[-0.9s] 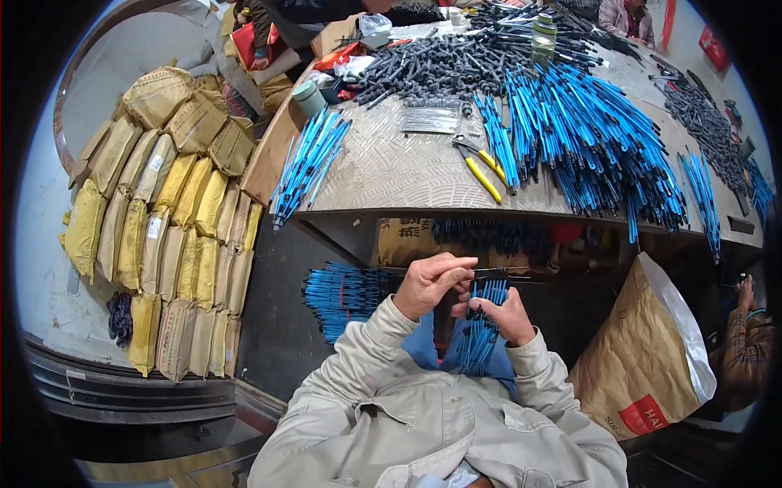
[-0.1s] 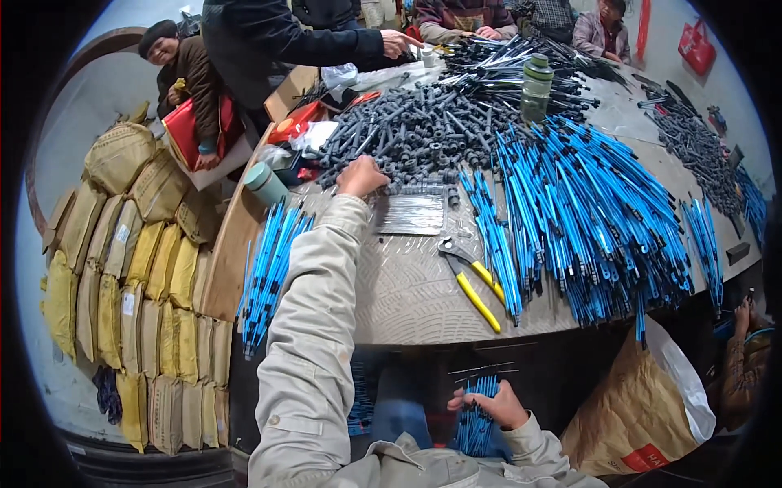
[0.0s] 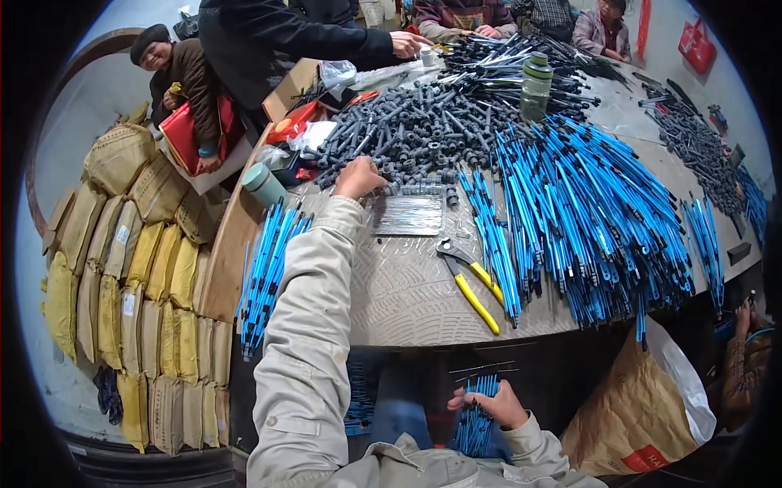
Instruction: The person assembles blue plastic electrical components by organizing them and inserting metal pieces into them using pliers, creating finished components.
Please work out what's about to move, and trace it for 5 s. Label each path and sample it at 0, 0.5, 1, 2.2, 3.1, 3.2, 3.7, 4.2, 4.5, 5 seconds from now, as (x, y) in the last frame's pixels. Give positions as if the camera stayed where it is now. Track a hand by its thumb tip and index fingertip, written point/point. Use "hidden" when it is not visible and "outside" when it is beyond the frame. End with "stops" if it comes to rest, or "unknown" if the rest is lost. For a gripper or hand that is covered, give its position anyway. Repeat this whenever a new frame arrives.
bundle of blue ribs threaded with wire: (477, 415) (474, 433) (470, 453) (473, 452) (471, 416) (470, 409) (463, 379) (474, 281) (474, 240) (449, 185)
grey plastic hub: hidden hidden (408, 378) (446, 405) (445, 366) (443, 357) (437, 322) (450, 229) (452, 196) (429, 152)
left hand: (380, 180)/(373, 173) (364, 185)/(368, 183) (408, 384)/(405, 370) (429, 401)/(440, 392) (430, 357)/(438, 356) (425, 350)/(436, 347) (441, 342)/(433, 312) (452, 246)/(445, 223) (459, 210)/(449, 193) (432, 157)/(427, 150)
right hand: (466, 399)/(458, 395) (464, 416)/(454, 410) (463, 439)/(452, 432) (464, 438)/(453, 427) (460, 398)/(450, 388) (459, 390)/(449, 380) (453, 355)/(442, 349) (461, 264)/(452, 263) (461, 227)/(455, 225) (438, 175)/(434, 177)

